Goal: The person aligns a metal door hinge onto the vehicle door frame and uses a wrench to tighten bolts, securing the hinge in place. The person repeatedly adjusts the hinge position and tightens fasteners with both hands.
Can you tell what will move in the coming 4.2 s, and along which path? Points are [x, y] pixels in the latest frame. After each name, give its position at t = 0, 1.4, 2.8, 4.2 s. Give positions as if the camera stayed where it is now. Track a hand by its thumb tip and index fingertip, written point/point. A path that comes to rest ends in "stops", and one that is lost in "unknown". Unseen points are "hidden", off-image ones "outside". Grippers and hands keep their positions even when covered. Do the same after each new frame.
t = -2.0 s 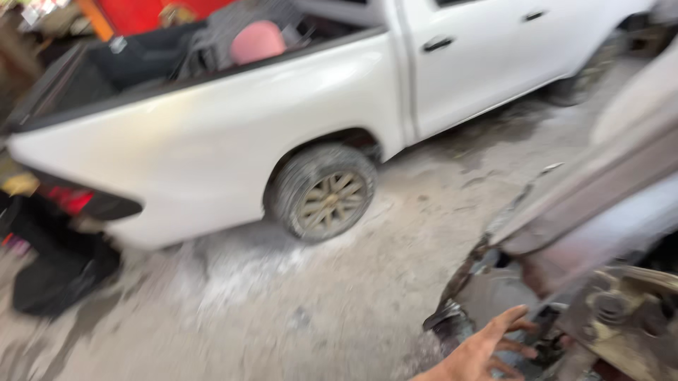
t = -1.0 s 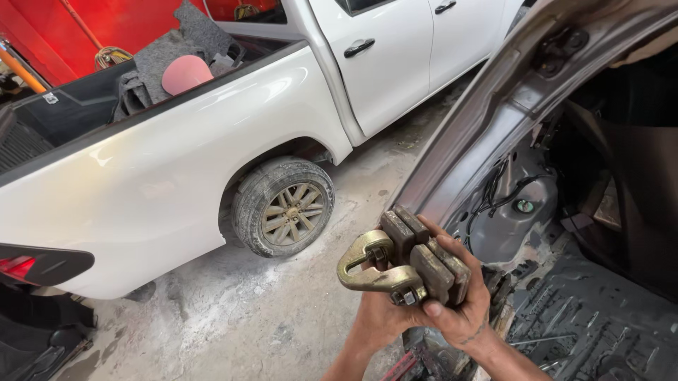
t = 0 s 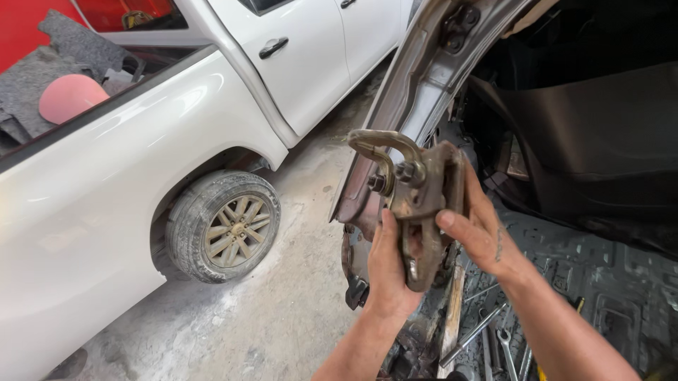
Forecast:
heavy metal hinge-like clamp: [415, 201] [434, 195] [452, 85] [465, 86]
left hand: [383, 213]/[410, 211] [404, 192]/[402, 165] [441, 27]/[434, 34] [431, 77]/[446, 61]
right hand: [446, 219]/[444, 156] [452, 215]/[462, 163] [463, 116]/[450, 116] [514, 85]/[505, 72]

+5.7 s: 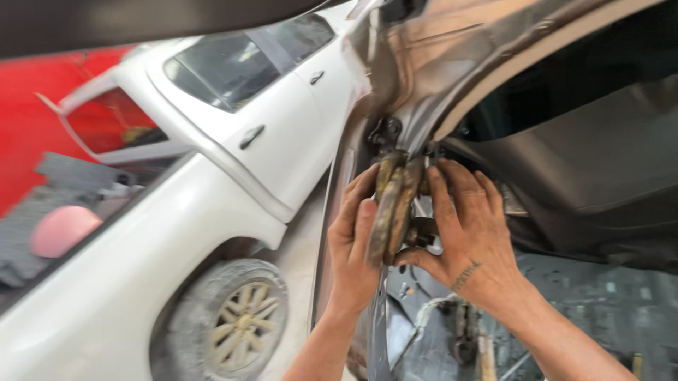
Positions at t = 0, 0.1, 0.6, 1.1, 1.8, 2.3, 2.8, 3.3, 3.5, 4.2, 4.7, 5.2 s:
heavy metal hinge-like clamp: [396, 206] [405, 205] [439, 206] [423, 205] [417, 204] [410, 205] [399, 197] [392, 209] [385, 211] [370, 224] [360, 229] [355, 232]
left hand: [370, 202]/[380, 172] [374, 199]/[384, 166] [324, 222]/[339, 185] [375, 257]/[369, 209] [400, 247]/[384, 196] [403, 239]/[388, 188] [386, 221]/[377, 185] [385, 233]/[377, 201] [380, 237]/[369, 205] [369, 244]/[353, 210] [368, 246]/[347, 210] [365, 245]/[342, 208]
right hand: [400, 265]/[442, 170] [403, 262]/[444, 168] [405, 264]/[450, 187] [419, 262]/[437, 207] [453, 198]/[459, 177] [445, 202]/[453, 180] [434, 198]/[457, 183] [423, 213]/[448, 194] [417, 215]/[435, 200] [415, 222]/[436, 211] [406, 231]/[428, 223] [404, 229]/[424, 223]

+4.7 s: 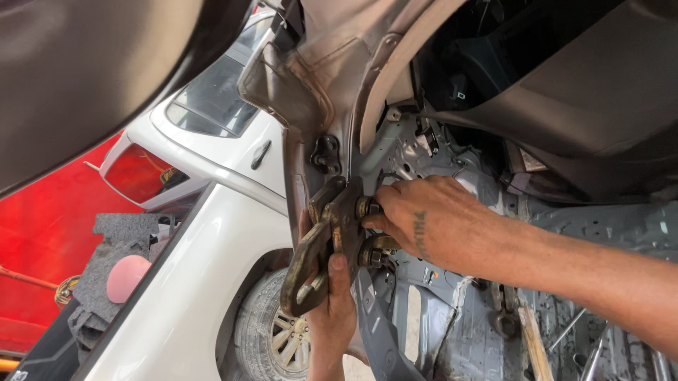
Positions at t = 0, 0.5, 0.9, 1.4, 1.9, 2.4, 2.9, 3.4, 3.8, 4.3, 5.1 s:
heavy metal hinge-like clamp: [332, 238] [326, 243] [326, 243] [332, 234] [333, 231] [355, 219] [397, 200] [363, 217] [366, 213] [368, 224] [383, 213]
left hand: [339, 254]/[320, 222] [335, 255]/[312, 221] [334, 255]/[313, 219] [334, 245]/[323, 210] [340, 238]/[331, 203] [353, 235]/[309, 189] [377, 236]/[316, 188] [385, 259]/[319, 187] [328, 275]/[312, 241] [375, 292]/[323, 235] [373, 284]/[334, 227]
right hand: [376, 230]/[399, 216] [373, 230]/[394, 217] [375, 235]/[396, 212] [375, 221]/[400, 211] [382, 215]/[402, 203] [400, 208]/[410, 194] [445, 200]/[439, 172] [362, 288]/[385, 163] [362, 288]/[396, 168] [396, 244]/[364, 192] [433, 257]/[426, 246]

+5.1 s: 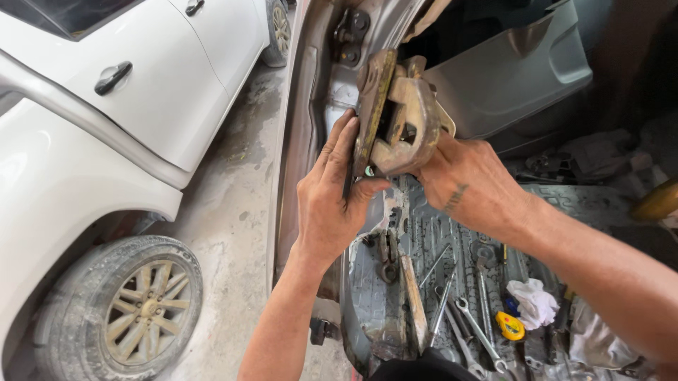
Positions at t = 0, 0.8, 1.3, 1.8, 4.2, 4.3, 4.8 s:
heavy metal hinge-like clamp: [396, 114] [374, 121] [329, 144] [388, 130] [475, 142] [460, 137] [419, 126]
silver flare-nut wrench: [480, 334] [480, 334] [480, 334] [465, 303] [434, 271] [411, 262] [435, 243]
left hand: [392, 179]/[350, 118] [378, 182]/[338, 131] [346, 184]/[317, 138] [399, 176]/[378, 101] [449, 168]/[440, 115] [444, 166]/[442, 93] [417, 151]/[421, 78]
right hand: [421, 170]/[413, 162] [419, 179]/[432, 157] [480, 344]/[485, 346] [458, 319]/[455, 325] [446, 285]/[468, 232] [413, 265]/[444, 214] [432, 265]/[451, 217]

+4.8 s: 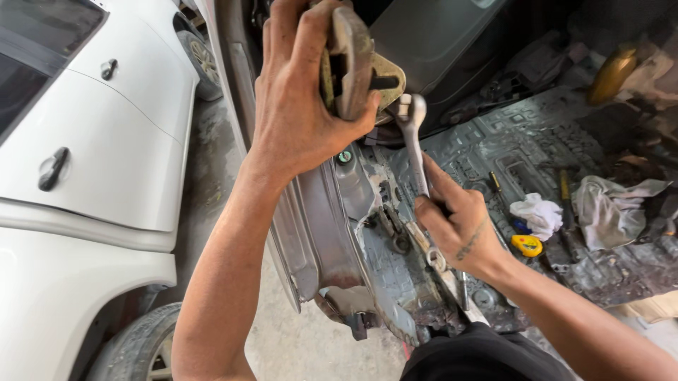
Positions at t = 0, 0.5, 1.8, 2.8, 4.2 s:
silver flare-nut wrench: [421, 182] [447, 173] [395, 175] [397, 147] [458, 153]
left hand: [366, 98]/[338, 16] [359, 104]/[334, 14] [360, 96]/[333, 18] [363, 95]/[331, 12] [352, 111]/[326, 27]
right hand: [426, 205]/[426, 154] [428, 175]/[396, 142] [396, 205]/[394, 166] [374, 164]/[377, 160] [428, 149]/[413, 140]

